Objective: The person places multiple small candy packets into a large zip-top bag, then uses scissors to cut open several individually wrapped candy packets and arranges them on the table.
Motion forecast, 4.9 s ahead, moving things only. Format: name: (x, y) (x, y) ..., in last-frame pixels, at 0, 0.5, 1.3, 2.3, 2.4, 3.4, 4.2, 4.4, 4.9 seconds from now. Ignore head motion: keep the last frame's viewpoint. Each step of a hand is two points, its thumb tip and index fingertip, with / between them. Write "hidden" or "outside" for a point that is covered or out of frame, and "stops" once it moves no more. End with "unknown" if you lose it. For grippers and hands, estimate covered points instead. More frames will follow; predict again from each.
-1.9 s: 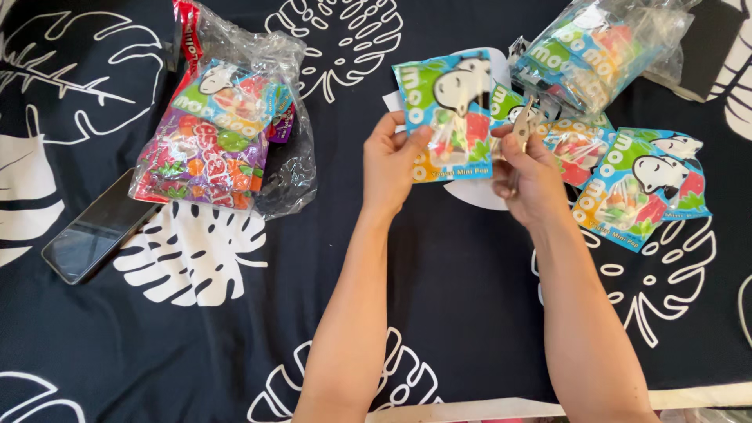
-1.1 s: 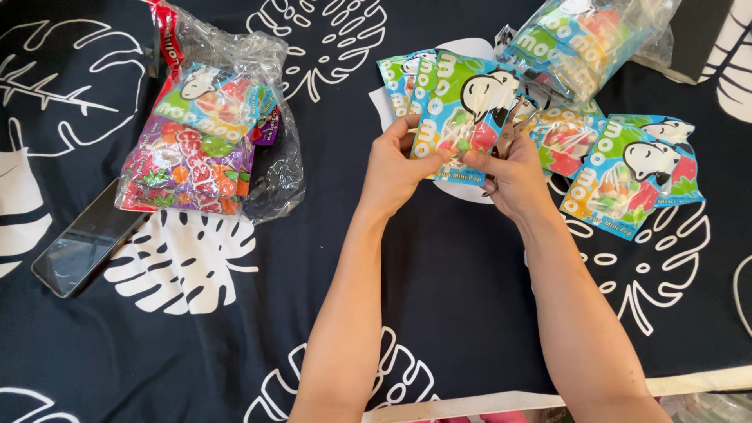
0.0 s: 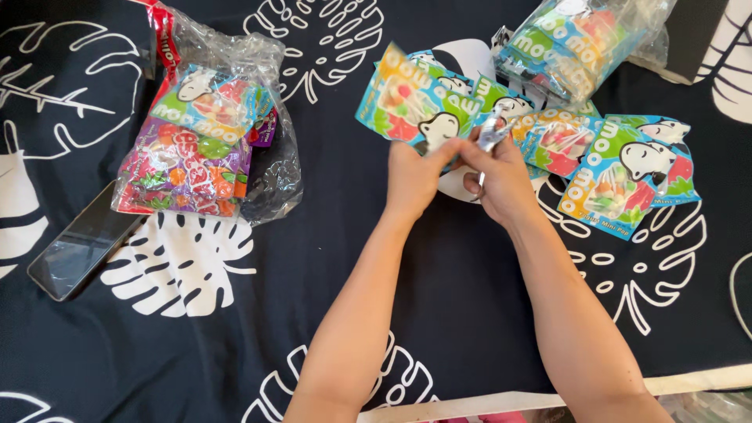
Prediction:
metal hole punch pliers: (486, 143) (492, 132) (475, 151) (466, 146) (466, 146) (475, 150) (438, 188) (437, 194) (448, 198)
blue-green Moo Moo candy packet: (418, 108) (401, 91) (400, 91) (398, 89) (398, 88) (410, 101) (334, 106) stops
blue-green Moo Moo candy packet: (447, 85) (447, 85) (447, 85) (447, 85) (447, 85) (447, 85) (447, 85) (447, 85) (473, 136)
left hand: (456, 142)/(449, 124) (440, 131)/(420, 102) (442, 136)/(425, 109) (440, 134)/(422, 107) (440, 135)/(422, 108) (448, 139)/(440, 117) (402, 128)/(346, 111) (414, 140)/(397, 131) (435, 149)/(432, 145)
right hand: (466, 143)/(476, 136) (476, 150)/(480, 142) (460, 163)/(475, 147) (451, 160)/(470, 149) (450, 160)/(467, 148) (469, 165)/(482, 144) (438, 203)/(449, 180) (431, 201)/(445, 180) (509, 122)/(493, 110)

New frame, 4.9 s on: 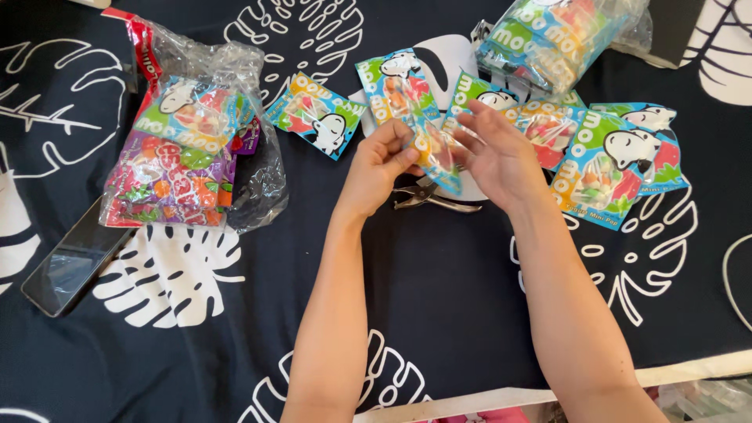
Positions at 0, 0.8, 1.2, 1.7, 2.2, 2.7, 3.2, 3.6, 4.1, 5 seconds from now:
blue-green Moo Moo candy packet: (428, 139) (452, 126) (433, 165) (443, 171) (457, 157) (461, 157) (483, 135) (476, 135) (468, 135) (423, 105)
left hand: (417, 149)/(413, 145) (421, 137)/(418, 144) (427, 139)/(426, 131) (436, 140)/(431, 142) (443, 155)/(438, 156) (448, 159)/(445, 154) (394, 117)/(415, 109) (446, 148)/(446, 152) (440, 151)/(440, 148) (350, 142)/(288, 125)
right hand: (489, 117)/(474, 106) (460, 146)/(462, 123) (437, 155)/(436, 137) (453, 143)/(464, 118) (466, 134)/(473, 112) (475, 143)/(473, 129) (498, 108)/(509, 107) (488, 117)/(493, 101) (482, 124)/(476, 113) (434, 102)/(466, 77)

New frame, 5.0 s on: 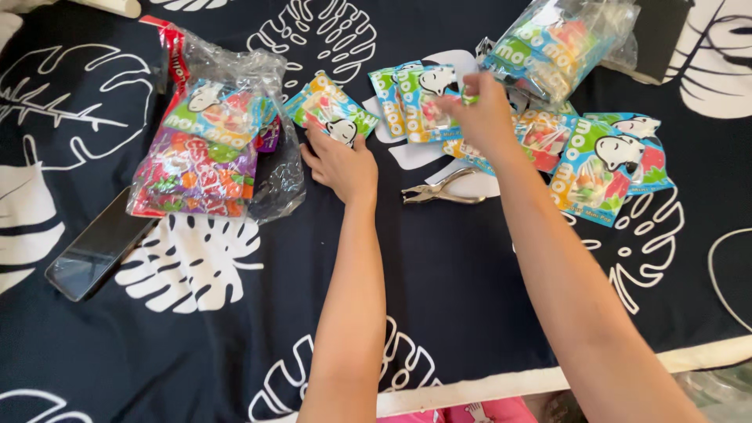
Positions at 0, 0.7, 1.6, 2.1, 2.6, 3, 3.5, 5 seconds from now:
metal hole punch pliers: (441, 190) (440, 199) (471, 141) (449, 145) (440, 158) (433, 158) (428, 159) (439, 162)
blue-green Moo Moo candy packet: (330, 114) (365, 153) (390, 138) (362, 134) (357, 131) (367, 129) (367, 129) (370, 135)
left hand: (361, 138)/(306, 121) (331, 149)/(332, 136) (431, 156)/(415, 134) (404, 161)/(384, 129) (402, 159)/(386, 133) (406, 160)/(394, 139) (406, 160)/(397, 146) (411, 163)/(399, 141)
right hand: (440, 101)/(468, 80) (447, 218)/(439, 198) (454, 140)/(458, 137) (435, 167)/(448, 126) (426, 169)/(432, 146) (427, 170)/(438, 154) (423, 174)/(429, 155) (458, 177)/(452, 152)

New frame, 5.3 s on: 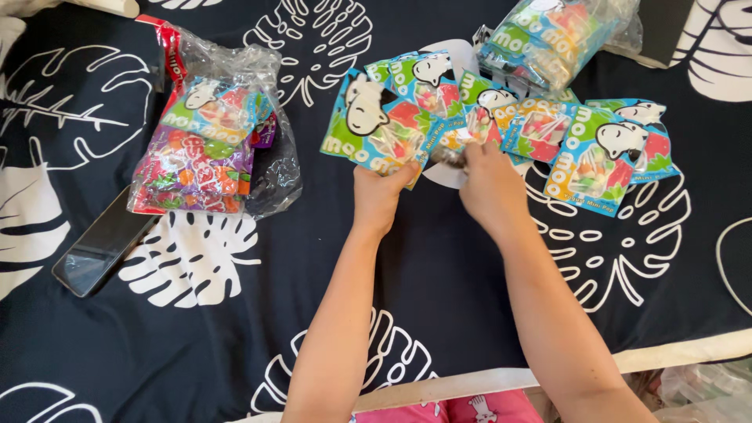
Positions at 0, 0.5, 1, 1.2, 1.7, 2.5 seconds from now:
metal hole punch pliers: (451, 156) (535, 123) (729, 148) (705, 139) (664, 128) (531, 138)
blue-green Moo Moo candy packet: (378, 127) (406, 109) (440, 96) (451, 105) stops
blue-green Moo Moo candy packet: (596, 159) (596, 159) (596, 159) (596, 159) (580, 160) (470, 183)
left hand: (415, 165)/(408, 148) (416, 152)/(415, 133) (489, 136)/(473, 94) (550, 153)/(541, 117) (564, 156)/(549, 127) (456, 157)/(460, 150)
right hand: (467, 179)/(470, 155) (516, 135)/(524, 134) (679, 137)/(710, 133) (656, 138)/(677, 139) (617, 133)/(632, 142) (513, 155)/(516, 152)

